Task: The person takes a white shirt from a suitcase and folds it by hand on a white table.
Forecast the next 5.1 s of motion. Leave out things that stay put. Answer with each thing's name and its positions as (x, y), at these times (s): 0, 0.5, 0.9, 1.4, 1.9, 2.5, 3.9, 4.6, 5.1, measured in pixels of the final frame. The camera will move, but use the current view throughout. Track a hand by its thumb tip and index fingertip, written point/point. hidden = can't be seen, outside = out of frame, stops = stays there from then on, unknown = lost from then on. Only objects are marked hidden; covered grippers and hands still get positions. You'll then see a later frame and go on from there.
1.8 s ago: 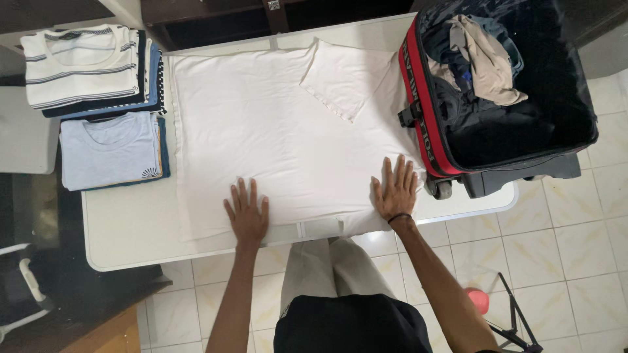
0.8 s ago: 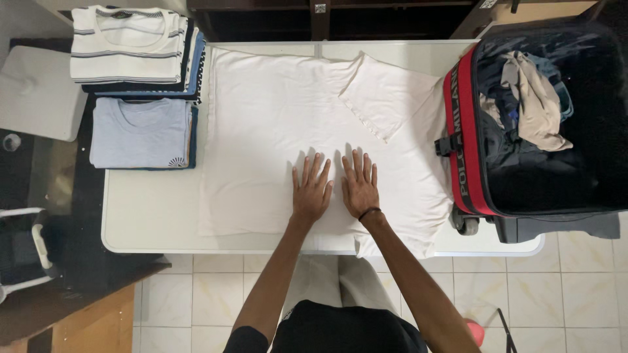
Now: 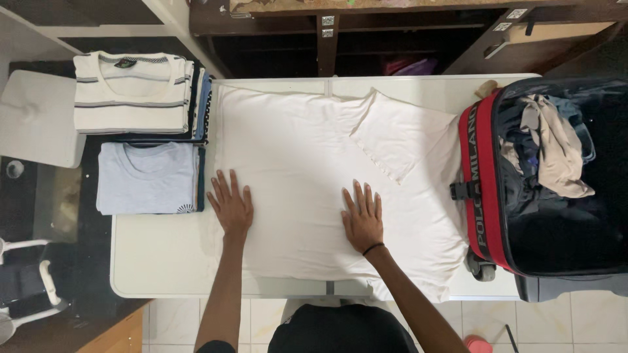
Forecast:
left hand: (248, 188)/(232, 171) (303, 159)/(297, 136) (266, 144)/(256, 123) (271, 159)/(259, 137) (306, 205)/(298, 183) (250, 232)/(235, 213) (369, 298)/(367, 272) (395, 329)/(397, 308) (387, 337)/(371, 310)
right hand: (344, 212)/(345, 189) (314, 162)/(320, 137) (314, 162)/(318, 136) (315, 160)/(318, 135) (318, 188)/(323, 162) (407, 232)/(421, 211) (391, 285)/(400, 261) (443, 312)/(462, 292) (449, 345)/(471, 337)

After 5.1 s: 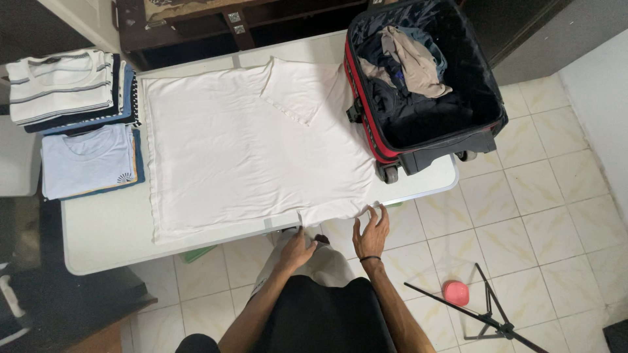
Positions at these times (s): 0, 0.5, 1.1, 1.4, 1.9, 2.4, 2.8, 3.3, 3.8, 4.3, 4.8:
white T-shirt: (259, 145) (259, 145) (259, 145) (259, 145) (253, 137) (248, 136) (253, 139) (245, 136) stops
left hand: (316, 241)/(301, 224) (321, 239)/(317, 236) (326, 256)/(317, 242) (319, 260)/(321, 245) (305, 224)/(302, 221) (283, 194)/(270, 188) (295, 198)/(286, 193) (279, 167)/(269, 167) (262, 164)/(255, 164) (296, 181)/(281, 165) (293, 177)/(278, 160)
right hand: (356, 220)/(371, 208) (344, 221)/(351, 210) (357, 244)/(364, 238) (365, 237)/(372, 217) (343, 181)/(340, 192) (336, 165)/(344, 150) (347, 179)/(351, 170) (319, 136)/(326, 131) (301, 125)/(302, 116) (318, 171)/(315, 151) (302, 166)/(299, 149)

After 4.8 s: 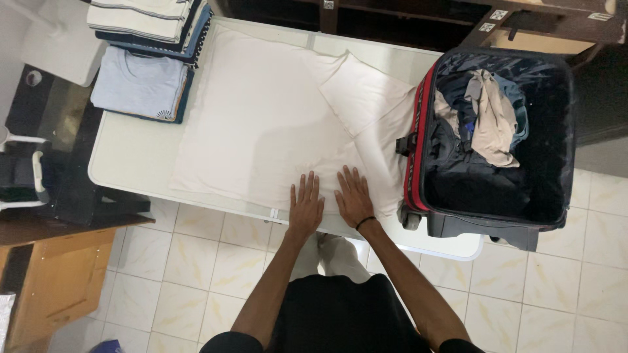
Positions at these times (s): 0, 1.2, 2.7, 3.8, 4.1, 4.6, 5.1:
left hand: (322, 199)/(315, 177) (329, 193)/(320, 172) (255, 219)/(242, 202) (217, 182)/(210, 162) (192, 182)/(180, 164) (229, 168)/(226, 148) (191, 163)/(180, 144)
right hand: (336, 192)/(340, 173) (337, 187)/(347, 164) (311, 204)/(316, 182) (266, 192)/(274, 170) (263, 189)/(271, 167) (248, 184)/(254, 163) (247, 184)/(253, 163)

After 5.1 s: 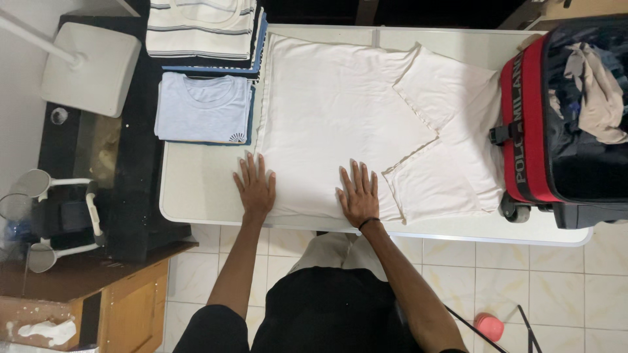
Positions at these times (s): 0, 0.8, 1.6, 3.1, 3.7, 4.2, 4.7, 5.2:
left hand: (273, 175)/(259, 156) (294, 198)/(285, 176) (291, 205)/(285, 184) (345, 208)/(339, 184) (433, 217)/(434, 194) (434, 215)/(434, 191) (431, 212)/(431, 188) (367, 190)/(360, 169)
right hand: (339, 190)/(343, 167) (347, 191)/(353, 167) (443, 206)/(460, 190) (471, 209)/(494, 195) (473, 199)/(492, 181) (443, 184)/(453, 160) (462, 178)/(476, 155) (414, 181)/(422, 158)

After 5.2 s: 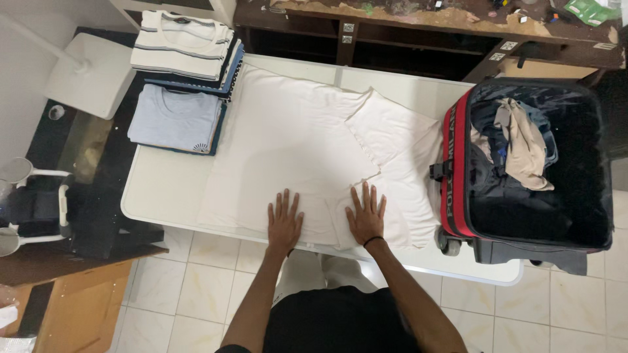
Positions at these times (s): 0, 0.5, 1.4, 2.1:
left hand: (302, 214)/(296, 193) (234, 205)/(225, 186) (231, 210)/(227, 189) (307, 210)/(312, 193)
right hand: (347, 209)/(354, 188) (344, 210)/(351, 189) (363, 221)/(380, 203) (334, 211)/(347, 194)

